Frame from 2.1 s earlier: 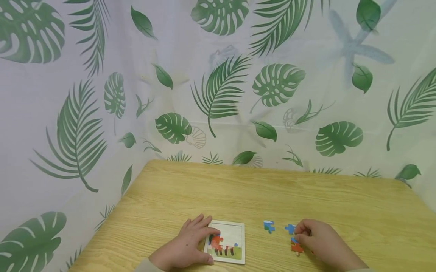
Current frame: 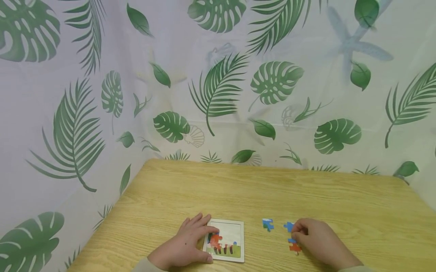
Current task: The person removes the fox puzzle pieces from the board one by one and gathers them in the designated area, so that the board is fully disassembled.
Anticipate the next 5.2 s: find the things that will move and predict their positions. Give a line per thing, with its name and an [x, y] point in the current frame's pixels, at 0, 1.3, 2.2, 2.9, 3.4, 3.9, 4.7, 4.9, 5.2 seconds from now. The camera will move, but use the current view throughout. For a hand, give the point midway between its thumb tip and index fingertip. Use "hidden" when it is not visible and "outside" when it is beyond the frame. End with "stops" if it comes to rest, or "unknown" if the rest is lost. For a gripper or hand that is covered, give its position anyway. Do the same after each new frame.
right hand: [293, 228] [281, 225] [263, 221] [232, 224] [223, 228] stops

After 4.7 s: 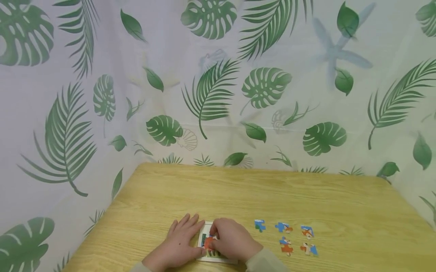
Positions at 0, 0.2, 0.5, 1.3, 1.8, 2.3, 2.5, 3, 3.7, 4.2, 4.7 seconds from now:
orange puzzle piece with dark green edge: [207, 240] [207, 240] [208, 240] [207, 236] [216, 228] [229, 225] [237, 226] [251, 232] [263, 242] stops
right hand: [217, 231] [217, 230] [217, 230] [218, 228] [224, 216] [238, 214] [244, 214] [257, 220] [267, 229] stops

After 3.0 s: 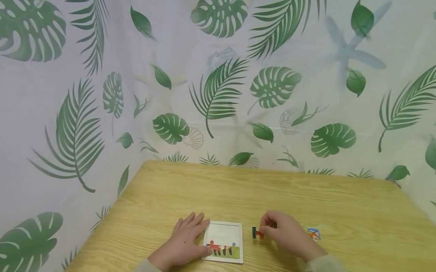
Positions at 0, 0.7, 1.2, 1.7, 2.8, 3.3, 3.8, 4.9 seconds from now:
orange puzzle piece with dark green edge: [258, 233] [269, 243] [270, 244] [270, 245] hidden hidden hidden hidden
right hand: [263, 221] [274, 230] [274, 232] [274, 232] [262, 232] [244, 235] [239, 238] [238, 241]

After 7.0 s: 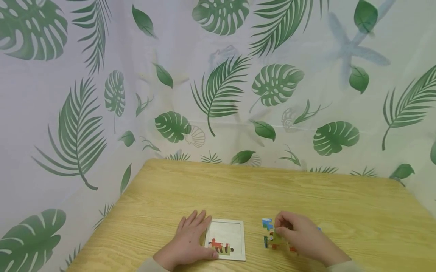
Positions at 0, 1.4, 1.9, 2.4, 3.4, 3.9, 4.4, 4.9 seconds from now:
green grass corner puzzle piece: [274, 236] [324, 264] [324, 265] stops
right hand: [276, 221] [322, 248] [322, 250] [321, 251] [318, 246] [315, 241] [307, 234] [292, 230]

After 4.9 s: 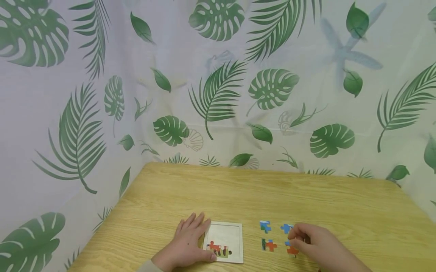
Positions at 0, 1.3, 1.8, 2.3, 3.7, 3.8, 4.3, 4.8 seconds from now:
right hand: [290, 233] [253, 228] [242, 231] [237, 232] [232, 240] stops

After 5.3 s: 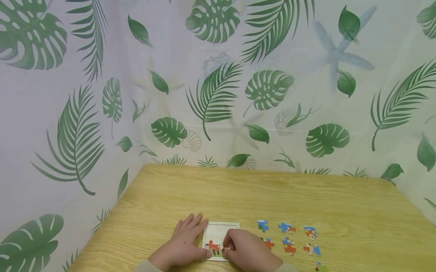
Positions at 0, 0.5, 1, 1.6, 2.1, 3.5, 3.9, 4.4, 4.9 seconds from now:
puzzle piece with fox legs: [220, 250] [220, 250] [219, 250] [220, 251] [220, 252] [250, 245] [256, 246] [269, 247] [282, 247]
right hand: [230, 241] [229, 241] [230, 240] [230, 241] [230, 239] [256, 233] [263, 235] [274, 236] [286, 236]

